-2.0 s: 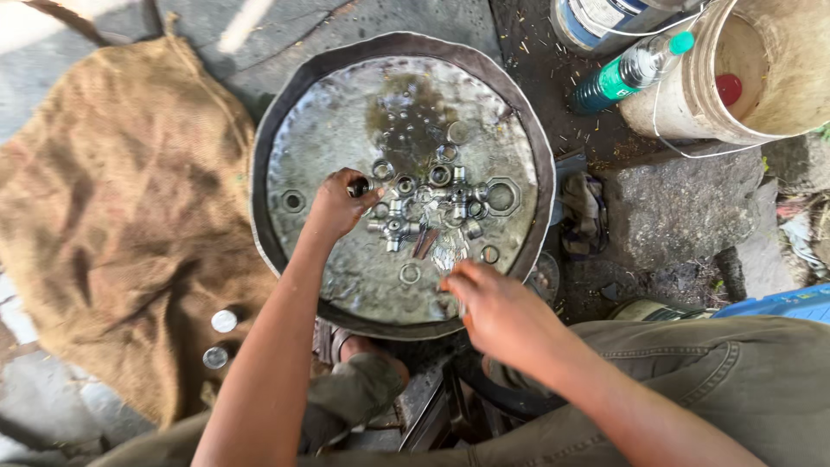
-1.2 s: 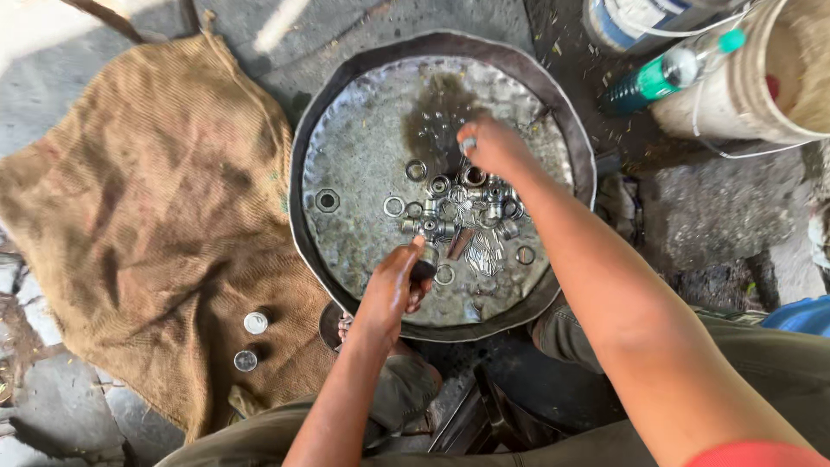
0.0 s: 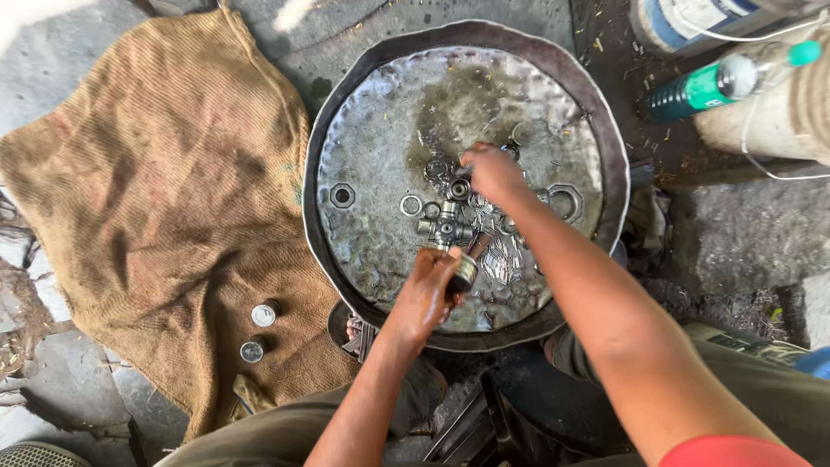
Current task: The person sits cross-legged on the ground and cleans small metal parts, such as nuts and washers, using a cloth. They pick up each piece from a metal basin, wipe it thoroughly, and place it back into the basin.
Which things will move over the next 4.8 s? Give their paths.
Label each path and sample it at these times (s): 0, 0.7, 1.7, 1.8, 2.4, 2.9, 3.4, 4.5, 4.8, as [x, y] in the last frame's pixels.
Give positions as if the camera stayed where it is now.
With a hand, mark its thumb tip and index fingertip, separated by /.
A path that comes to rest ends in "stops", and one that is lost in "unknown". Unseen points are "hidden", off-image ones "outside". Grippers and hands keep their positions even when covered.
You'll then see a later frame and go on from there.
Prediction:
small steel bearing cup: [463, 272] [515, 314] [536, 357] [538, 348] [541, 357] [548, 364] [543, 367] [548, 361] [549, 358]
small grey cloth rag: [464, 169] [609, 356] [572, 405] [571, 366] [573, 369] [565, 339] [572, 356] [567, 334] [567, 327]
left hand: [456, 251]/[454, 269] [508, 281]/[523, 306] [531, 332]/[530, 321] [529, 332]/[521, 331] [533, 336]/[521, 335] [544, 345]/[525, 323] [533, 339]/[516, 318] [546, 350]/[533, 332] [550, 351]/[535, 332]
right hand: [469, 172]/[463, 165] [635, 368]/[620, 307] [561, 401]/[563, 380] [556, 383]/[562, 351] [554, 376]/[562, 350] [561, 360]/[554, 329] [556, 377]/[555, 339] [560, 345]/[552, 322] [566, 342]/[556, 320]

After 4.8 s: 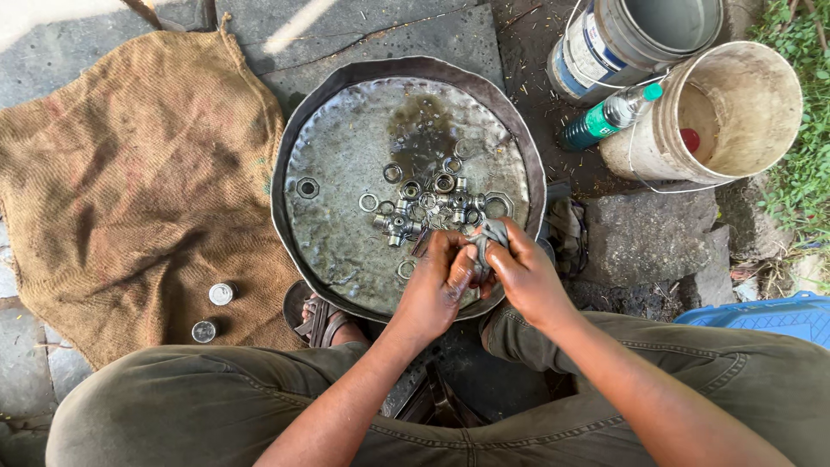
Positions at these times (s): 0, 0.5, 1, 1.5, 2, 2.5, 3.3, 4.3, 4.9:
left hand: [472, 252]/[464, 248] [463, 234]/[461, 235] [469, 251]/[466, 239] [461, 248]/[460, 230] [468, 263]/[468, 239] [459, 243]/[468, 243] [468, 252]/[467, 241] [465, 241]/[470, 240] [467, 255]/[464, 237]

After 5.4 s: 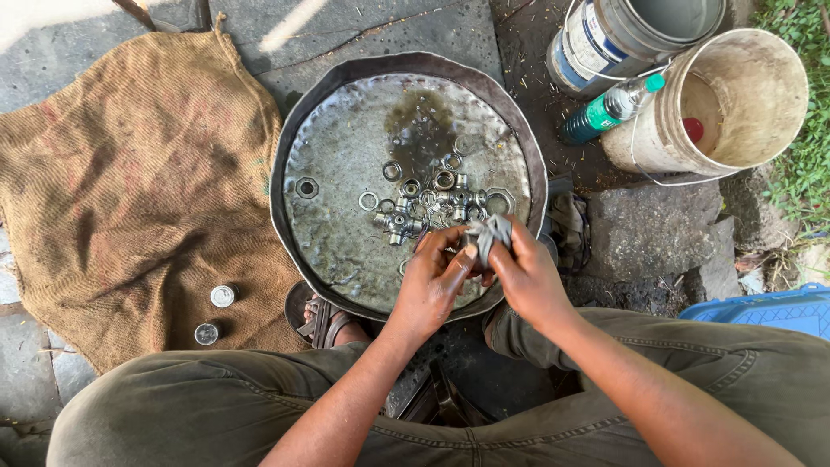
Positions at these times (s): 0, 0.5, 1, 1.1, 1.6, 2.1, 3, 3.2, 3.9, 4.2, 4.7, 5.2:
small steel bearing cup: [472, 257] [467, 255] [470, 255] [468, 255] [460, 257] [458, 256] [469, 263] [469, 269] [471, 277] [473, 266] [474, 273] [475, 261]
small grey cloth rag: [490, 235] [492, 231] [488, 239] [483, 245] [489, 232] [490, 230] [492, 257] [485, 274] [490, 278] [498, 258] [493, 273] [507, 250]
left hand: [472, 251]/[469, 236] [478, 259]/[470, 238] [474, 254]/[469, 235] [462, 238]/[472, 237] [477, 260]/[469, 241] [476, 261]/[472, 237] [458, 240]/[469, 249] [463, 240]/[472, 261] [467, 242]/[472, 269] [467, 243]/[473, 261] [469, 247]/[478, 254] [465, 248]/[477, 244]
right hand: [487, 243]/[480, 227] [491, 243]/[485, 225] [489, 246]/[485, 234] [485, 252]/[482, 232] [490, 240]/[481, 231] [488, 239]/[481, 230] [495, 262]/[480, 241] [486, 264]/[483, 255] [480, 268]/[482, 263] [486, 265]/[491, 251] [485, 264]/[487, 254] [492, 259]/[496, 239]

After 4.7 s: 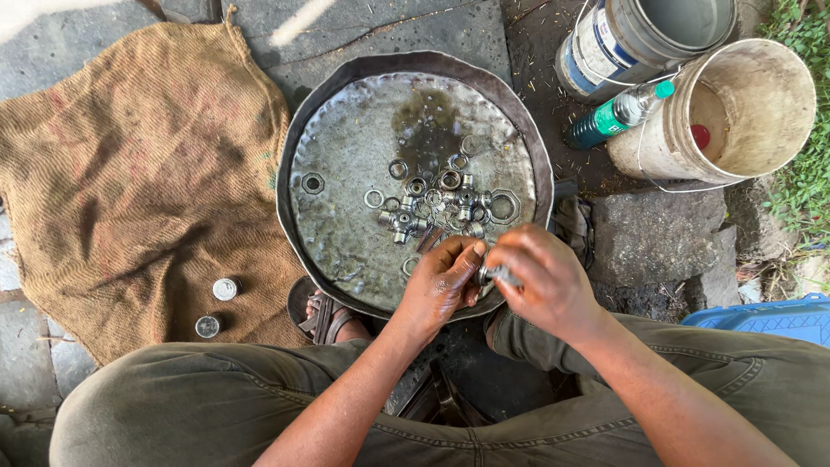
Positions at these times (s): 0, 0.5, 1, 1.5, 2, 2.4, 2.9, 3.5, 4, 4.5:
small steel bearing cup: [482, 274] [484, 261] [481, 260] [482, 258] [486, 258] [473, 238] [483, 265] stops
small grey cloth rag: [502, 274] [517, 251] [507, 267] [516, 251] [502, 281] [527, 236] [506, 259] [503, 260] [501, 263] [508, 255]
left hand: [478, 247]/[486, 254] [475, 248]/[486, 244] [483, 258]/[489, 240] [486, 261]/[490, 240] [480, 279]/[494, 244] [469, 240]/[475, 213] [478, 248]/[486, 254] [483, 255]/[481, 240] [478, 245]/[481, 259] [480, 244]/[482, 255]
right hand: [494, 265]/[497, 254] [501, 260]/[506, 240] [498, 261]/[504, 249] [506, 255]/[506, 241] [492, 252]/[486, 267] [518, 242]/[512, 226] [495, 262]/[507, 245] [499, 257]/[503, 243] [500, 255]/[504, 245] [495, 265]/[509, 245]

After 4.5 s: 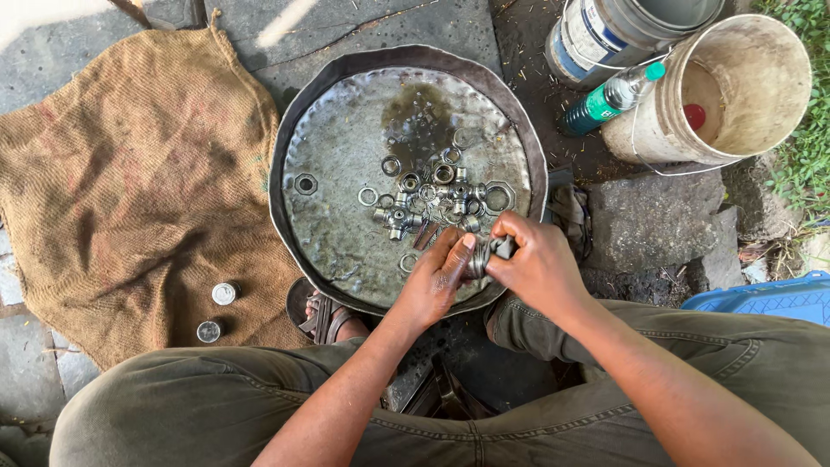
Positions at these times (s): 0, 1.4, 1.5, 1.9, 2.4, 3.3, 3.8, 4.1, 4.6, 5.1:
small grey cloth rag: [501, 248] [484, 258] [485, 257] [482, 259] [480, 261] [480, 260] [480, 264] [482, 259] [476, 263] [474, 264]
left hand: [472, 238]/[476, 248] [462, 252]/[454, 228] [461, 254]/[455, 233] [467, 249]/[456, 242] [470, 257]/[454, 233] [457, 247]/[460, 241] [461, 241]/[458, 234] [463, 246]/[461, 241] [454, 232]/[459, 251] [452, 231]/[458, 258]
right hand: [488, 258]/[502, 237] [483, 267]/[479, 242] [479, 270]/[471, 262] [483, 268]/[480, 250] [476, 272]/[478, 264] [483, 270]/[477, 238] [485, 265]/[486, 245] [480, 266]/[475, 244] [479, 265]/[478, 255] [480, 268]/[481, 247]

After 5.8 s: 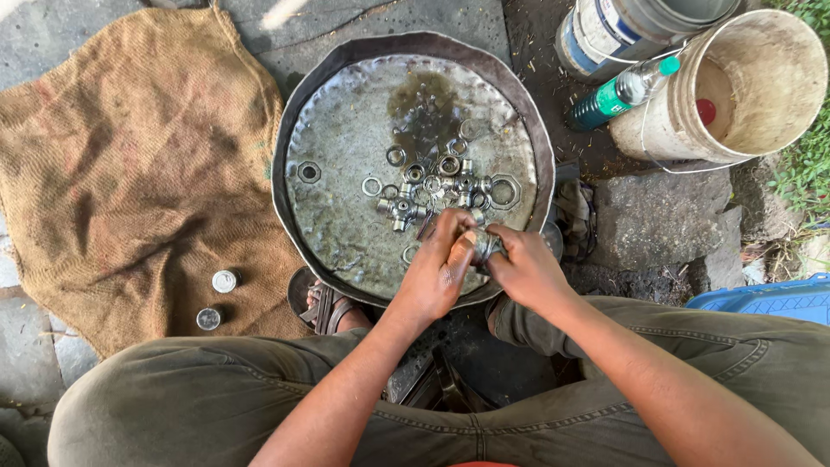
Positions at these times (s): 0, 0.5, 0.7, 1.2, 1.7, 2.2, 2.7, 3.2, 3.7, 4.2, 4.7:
small steel bearing cup: [477, 246] [461, 247] [450, 244] [448, 244] [464, 245] [458, 246] [461, 250] [462, 263] [466, 263] [456, 253] [455, 254]
small grey cloth rag: [490, 245] [482, 250] [516, 216] [457, 259] [476, 251] [475, 252] [487, 228] [476, 243] [481, 240] [535, 207] [485, 238]
left hand: [469, 238]/[468, 228] [457, 226]/[471, 231] [434, 209]/[461, 232] [433, 213]/[453, 230] [455, 228]/[464, 225] [453, 216]/[459, 230] [456, 218]/[468, 226] [450, 221]/[462, 231] [459, 230]/[474, 238] [446, 220]/[468, 245] [444, 220]/[465, 245]
right hand: [496, 256]/[490, 231] [479, 249]/[471, 245] [515, 229]/[507, 202] [463, 276]/[458, 249] [467, 274]/[463, 261] [469, 267]/[471, 244] [484, 242]/[481, 217] [469, 255]/[475, 244] [482, 235]/[478, 236] [529, 221]/[526, 189] [478, 257]/[472, 241]

